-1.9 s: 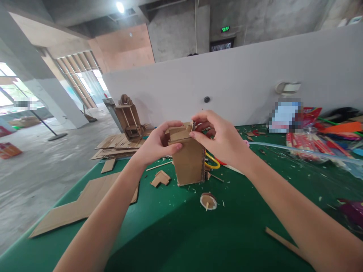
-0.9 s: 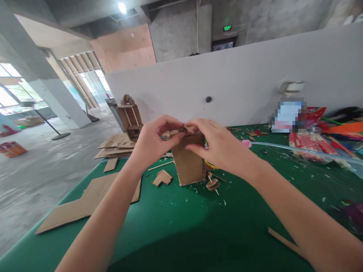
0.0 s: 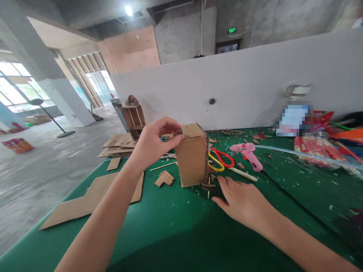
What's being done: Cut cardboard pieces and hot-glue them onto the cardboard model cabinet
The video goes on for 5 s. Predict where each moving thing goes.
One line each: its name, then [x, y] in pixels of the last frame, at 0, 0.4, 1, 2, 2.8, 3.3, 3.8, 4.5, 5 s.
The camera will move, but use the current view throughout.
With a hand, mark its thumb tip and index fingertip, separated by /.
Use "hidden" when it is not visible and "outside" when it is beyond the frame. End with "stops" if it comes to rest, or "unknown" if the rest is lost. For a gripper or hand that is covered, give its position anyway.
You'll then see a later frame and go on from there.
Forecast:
round cardboard wheel with axle: [208, 187] [209, 189] [196, 124] [188, 129] [187, 128] [188, 126] [189, 125] [187, 128] [185, 129]
left hand: [183, 138]/[181, 129] [184, 137]/[182, 127] [181, 137]/[180, 128] [181, 137]/[180, 128] [179, 136]/[179, 126] [177, 132]/[177, 122] [176, 131]/[177, 121] [179, 132]/[181, 126] [179, 133]/[180, 126]
right hand: [217, 193]/[219, 186] [214, 192]/[210, 187] [206, 127]/[194, 118] [203, 124]/[185, 123] [202, 125]/[185, 121] [202, 125]/[185, 117] [200, 124]/[185, 115] [199, 126]/[189, 118] [197, 128]/[187, 124]

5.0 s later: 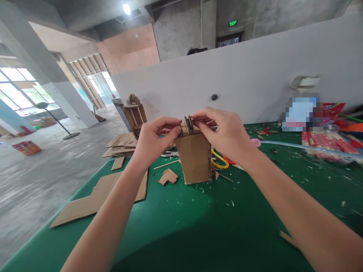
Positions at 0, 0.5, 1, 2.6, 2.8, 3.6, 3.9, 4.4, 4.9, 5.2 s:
round cardboard wheel with axle: [188, 125] [189, 125] [189, 125] [257, 179] stops
notched cardboard scrap: [168, 176] [168, 176] [168, 176] [168, 176] [168, 176] [170, 175] [170, 179] [205, 176] [195, 166] [185, 162]
yellow and red scissors: [220, 159] [220, 159] [220, 159] [220, 159] [220, 159] [220, 159] [220, 159] [217, 157] [231, 142] [240, 163]
small cardboard support tab: [181, 127] [182, 127] [183, 127] hidden hidden [210, 186] stops
left hand: [181, 130]/[183, 123] [182, 131]/[183, 124] [182, 132]/[183, 123] outside [245, 262]/[242, 251] [168, 178]/[163, 176] [171, 183]/[171, 183] [208, 180]/[206, 177] [194, 166]/[196, 167] [184, 163]/[184, 161]

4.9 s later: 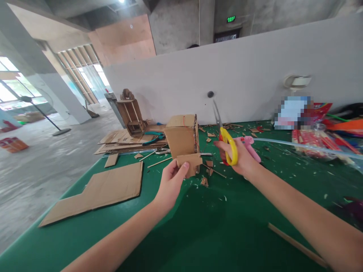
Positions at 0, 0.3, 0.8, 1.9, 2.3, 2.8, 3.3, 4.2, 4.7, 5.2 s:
notched cardboard scrap: [189, 162] [179, 158] [175, 154] [181, 166] [176, 162] [179, 164] [180, 166] [183, 168] [186, 170] [181, 185]
yellow and red scissors: [225, 138] [231, 157] hidden [218, 184] [217, 185] [215, 187] [214, 188] [217, 189] stops
left hand: [189, 162]/[191, 163] [178, 160]/[178, 158] [174, 156]/[174, 154] [179, 168]/[177, 170] [173, 163]/[173, 162] [180, 167]/[180, 169] [180, 167]/[181, 169] [184, 169]/[185, 169] [186, 170]/[187, 174] [186, 185]/[182, 188]
right hand: [213, 141]/[215, 148] [218, 167]/[223, 165] unknown

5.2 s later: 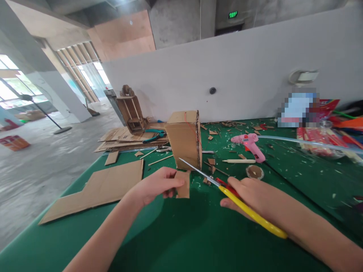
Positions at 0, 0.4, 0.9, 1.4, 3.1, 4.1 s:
yellow and red scissors: [222, 187] [224, 185] [227, 178] [223, 185] [224, 181] [219, 187]
small rectangular cardboard strip: hidden [184, 175] [182, 159] [182, 162] [177, 160] [183, 164]
left hand: [188, 183]/[184, 186] [174, 171]/[173, 167] [184, 163]/[180, 165] [186, 164]/[182, 166] [177, 160]/[173, 157] [183, 165]/[180, 167]
right hand: [220, 199]/[233, 195] [221, 199]/[234, 194] [226, 196]/[228, 186] [223, 206]/[225, 191] [220, 199]/[225, 191] [217, 207]/[223, 196]

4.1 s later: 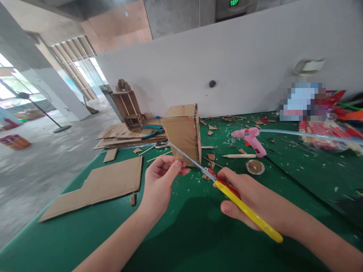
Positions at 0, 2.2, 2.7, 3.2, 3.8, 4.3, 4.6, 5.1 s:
yellow and red scissors: [218, 182] [241, 139] [213, 135] [210, 141] [214, 142] stops
small rectangular cardboard strip: [180, 159] [195, 171] [196, 172] [210, 197] [207, 190] [200, 178] stops
left hand: [180, 160]/[177, 162] [198, 173]/[196, 167] [197, 175]/[197, 173] [208, 199]/[215, 192] [202, 189]/[202, 188] [200, 177]/[202, 177] [202, 182]/[203, 173] [199, 182]/[200, 174]
right hand: [216, 203]/[223, 192] [227, 141]/[238, 152] [211, 136]/[216, 137] [207, 142]/[208, 136] [211, 179]/[207, 180] [210, 180]/[207, 182] [208, 180]/[203, 179] [207, 182]/[205, 177]

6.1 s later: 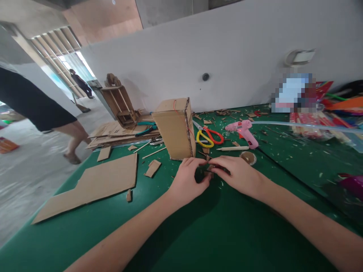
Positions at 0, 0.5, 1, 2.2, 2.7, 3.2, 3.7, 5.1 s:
pink hot glue gun: [242, 128] [242, 128] [242, 124] [236, 162] [234, 163] [235, 164] [236, 164] [234, 167]
small cardboard support tab: [208, 162] [207, 166] hidden [192, 157] [192, 158] stops
left hand: [207, 176]/[209, 166] [200, 169]/[210, 165] [189, 168]/[198, 168] [186, 158]/[186, 156] stops
right hand: [215, 167]/[208, 166] [237, 152]/[252, 160] [239, 128]/[243, 134] [229, 170]/[227, 165] [228, 172]/[226, 166] [228, 173]/[226, 167] [229, 174]/[226, 168] [227, 176]/[225, 172]

